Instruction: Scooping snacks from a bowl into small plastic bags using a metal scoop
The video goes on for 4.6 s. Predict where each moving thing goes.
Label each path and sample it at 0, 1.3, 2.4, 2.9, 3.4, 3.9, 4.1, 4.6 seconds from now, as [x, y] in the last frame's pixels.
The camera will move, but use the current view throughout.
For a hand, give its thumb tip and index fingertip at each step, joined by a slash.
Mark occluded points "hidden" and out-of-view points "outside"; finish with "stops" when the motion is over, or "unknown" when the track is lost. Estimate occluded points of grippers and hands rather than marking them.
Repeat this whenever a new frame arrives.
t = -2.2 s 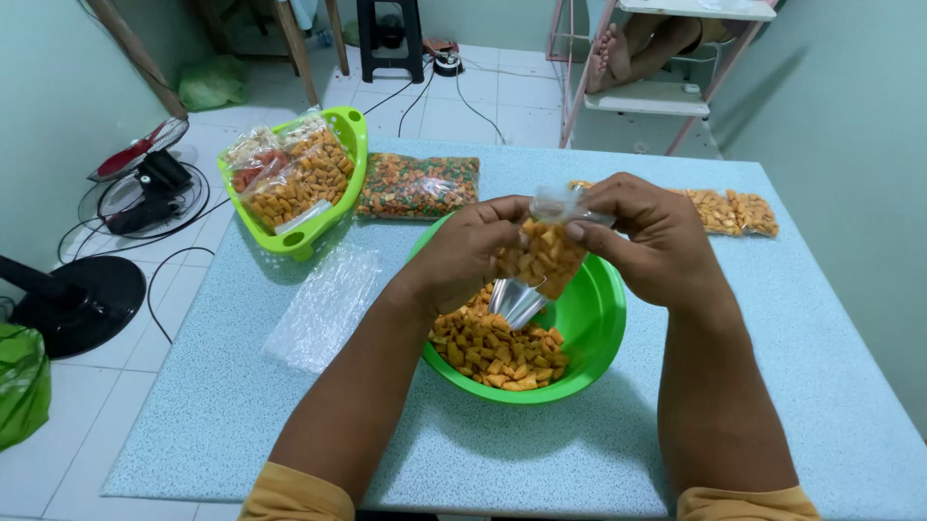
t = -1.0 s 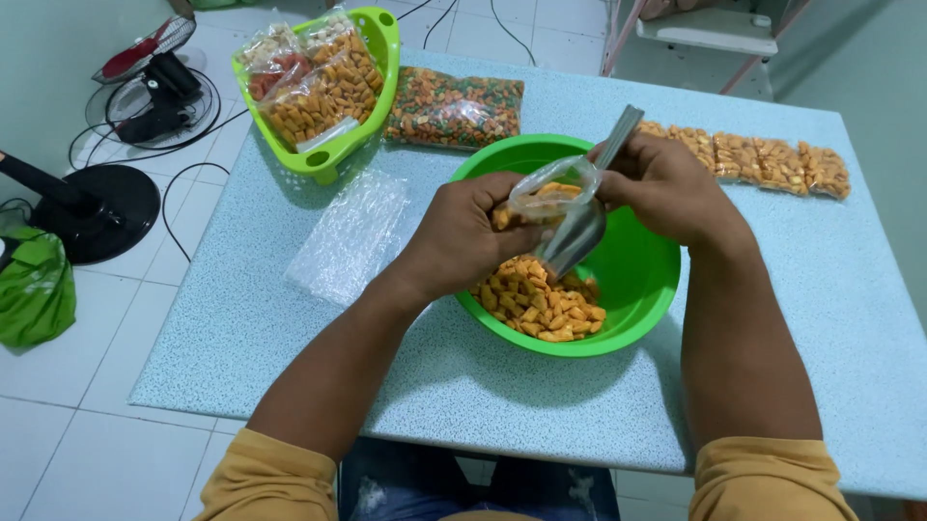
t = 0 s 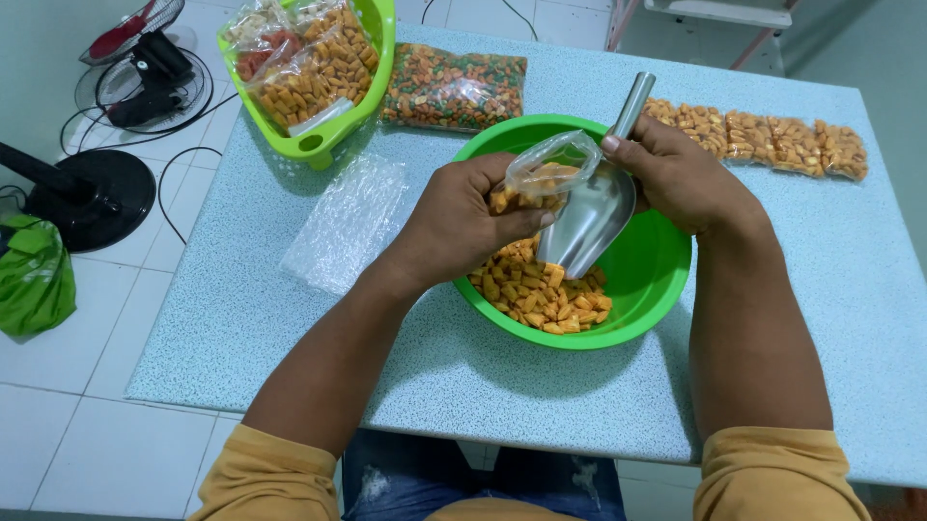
small clear plastic bag of orange snacks: [539, 182] [526, 172] [543, 195] [522, 186] [524, 190] [519, 183] [513, 176] [482, 305]
metal scoop: [594, 207] [618, 218] [679, 131] [591, 189] [594, 210] [580, 217] [579, 225] [573, 233]
left hand: [545, 219]/[555, 178] [548, 214]/[550, 175] [552, 243]/[561, 209] [535, 227]/[547, 183] [539, 227]/[552, 184] [528, 220]/[542, 176] [525, 217]/[539, 175] [488, 356]/[511, 307]
right hand: [607, 139]/[598, 149] [619, 151]/[610, 155] [744, 60]/[740, 51] [608, 134]/[610, 140] [604, 149]/[599, 153] [582, 152]/[569, 151] [579, 161]/[560, 156] [586, 173]/[571, 166]

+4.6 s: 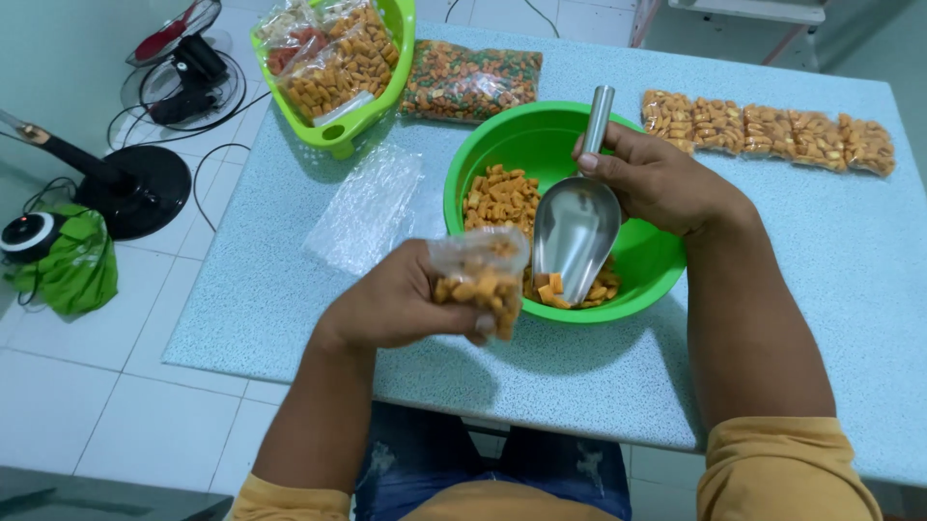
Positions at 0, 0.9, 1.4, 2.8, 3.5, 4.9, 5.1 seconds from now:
small clear plastic bag of orange snacks: [482, 282] [516, 349] stops
metal scoop: [578, 221] [577, 229] [575, 248] [584, 185] [589, 212] [574, 194] [584, 191]
left hand: [487, 329]/[510, 284] [529, 378]/[537, 360] [535, 377]/[537, 353] stops
right hand: [589, 161]/[575, 155] [592, 160]/[584, 154] [596, 192]/[587, 166] [609, 128]/[613, 137] [611, 145]/[608, 142] [591, 136]/[601, 142] [607, 131]/[610, 138]

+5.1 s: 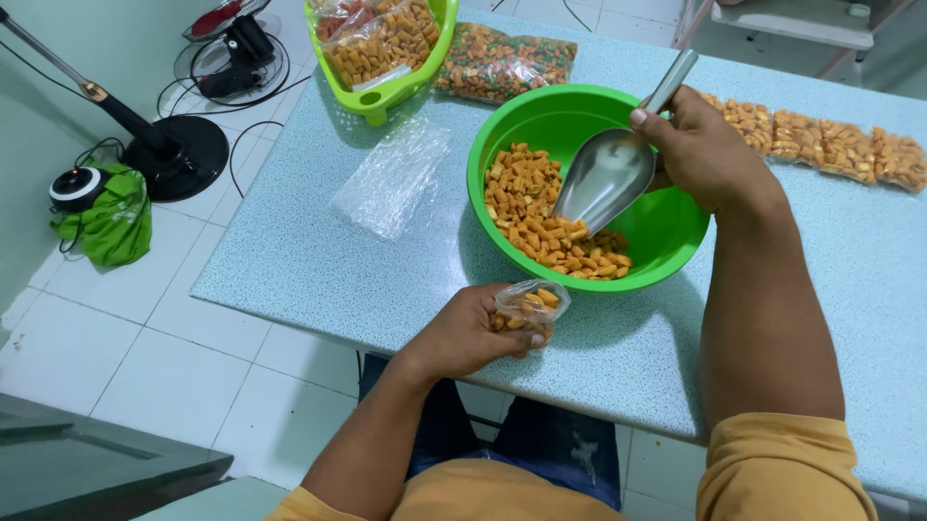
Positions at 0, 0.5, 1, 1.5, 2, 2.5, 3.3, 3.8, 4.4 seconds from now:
metal scoop: [608, 171] [619, 167] [621, 171] [577, 217] [607, 202] [618, 153] [620, 181] [615, 179] [613, 174]
right hand: [637, 112]/[639, 121] [648, 106]/[650, 119] [649, 103]/[650, 109] [598, 155]/[597, 141] [655, 142]/[644, 115] [630, 123]/[653, 109] [643, 120]/[649, 126] [640, 117]/[635, 117] [637, 114]/[636, 119]

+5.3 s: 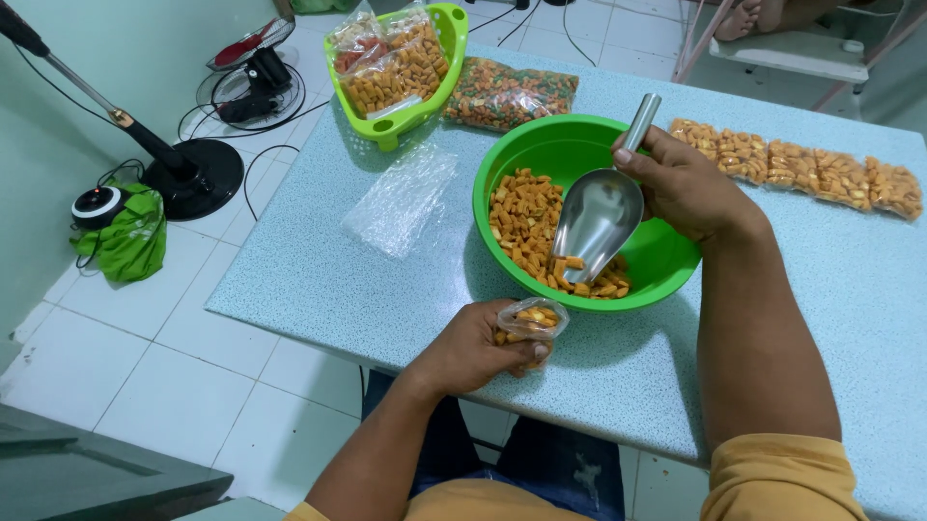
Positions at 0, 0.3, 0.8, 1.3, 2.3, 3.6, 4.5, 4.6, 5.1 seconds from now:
metal scoop: [600, 213] [605, 217] [596, 220] [594, 217] [558, 263] [608, 211] [607, 210] [605, 211] [591, 225]
right hand: [622, 154]/[618, 154] [627, 160]/[620, 158] [616, 159]/[607, 155] [617, 159]/[607, 156] [576, 226]/[565, 196] [627, 154]/[624, 154] [628, 154]/[621, 151] [625, 155]/[619, 153] [614, 156]/[600, 150]

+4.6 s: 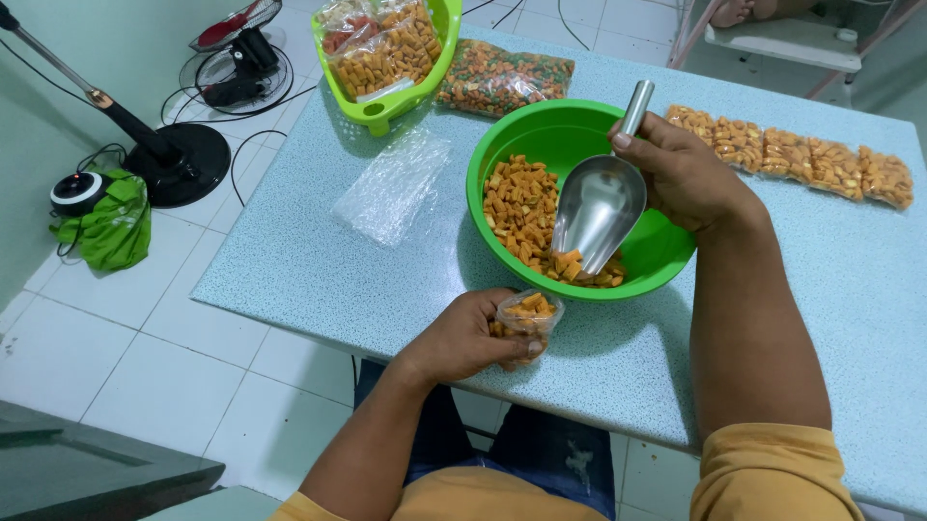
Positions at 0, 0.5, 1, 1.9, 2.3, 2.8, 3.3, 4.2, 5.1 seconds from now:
small clear plastic bag of orange snacks: [526, 321] [527, 323] [522, 320] [519, 319] [542, 336] [580, 345] [587, 355] [569, 349] [567, 363]
metal scoop: [601, 200] [587, 214] [588, 228] [545, 209] stops
left hand: [539, 348]/[532, 329] [539, 348]/[532, 326] [534, 349]/[539, 321] [528, 339]/[539, 316] [545, 330]/[570, 313] [585, 382]/[586, 358] [582, 379]/[595, 338] [568, 348]/[581, 330] [575, 381]/[579, 361]
right hand: [623, 142]/[616, 139] [611, 143]/[598, 136] [623, 187]/[626, 152] [559, 275]/[548, 247] [564, 342]/[554, 326] [617, 358]/[609, 337] [582, 360]/[595, 332] [598, 334]/[600, 322] [653, 335]/[657, 307]

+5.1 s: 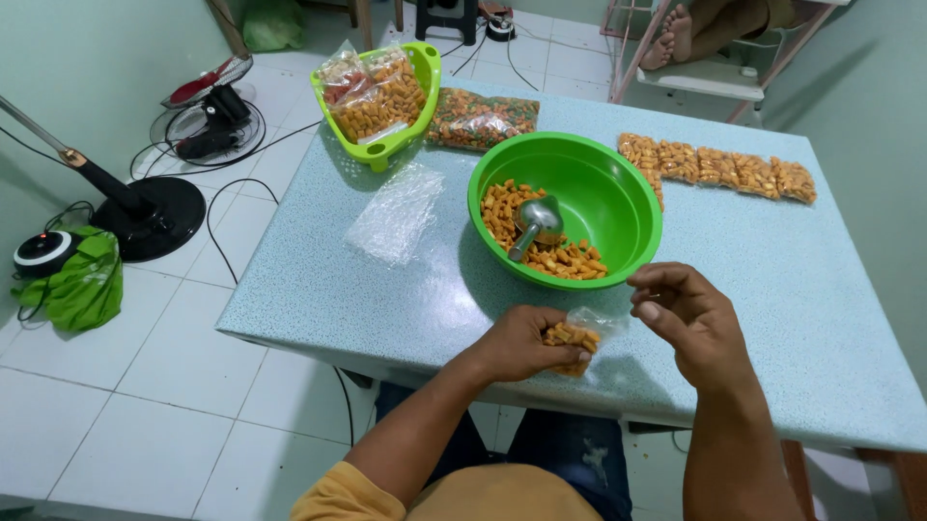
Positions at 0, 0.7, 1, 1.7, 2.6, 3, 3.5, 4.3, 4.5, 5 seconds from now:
small clear plastic bag of orange snacks: [575, 343] [573, 337] [573, 354] [570, 371] [577, 359] [574, 351] [580, 360] [579, 348] [579, 346] [576, 338]
left hand: [584, 356]/[585, 341] [578, 350]/[583, 334] [579, 365]/[579, 353] [575, 376]/[568, 367] [583, 378]/[585, 362] [586, 361]/[584, 355] [582, 376]/[581, 365] [583, 365]/[583, 357] [579, 364]/[580, 356] [576, 365]/[582, 336]
right hand: [643, 308]/[643, 285] [586, 326]/[591, 319] [629, 298]/[625, 299] [585, 358]/[565, 348] [670, 298]/[672, 300] [599, 360]/[604, 318] [637, 319]/[619, 298] [648, 321]/[637, 277] [657, 300]/[655, 290] [603, 299]/[598, 290]

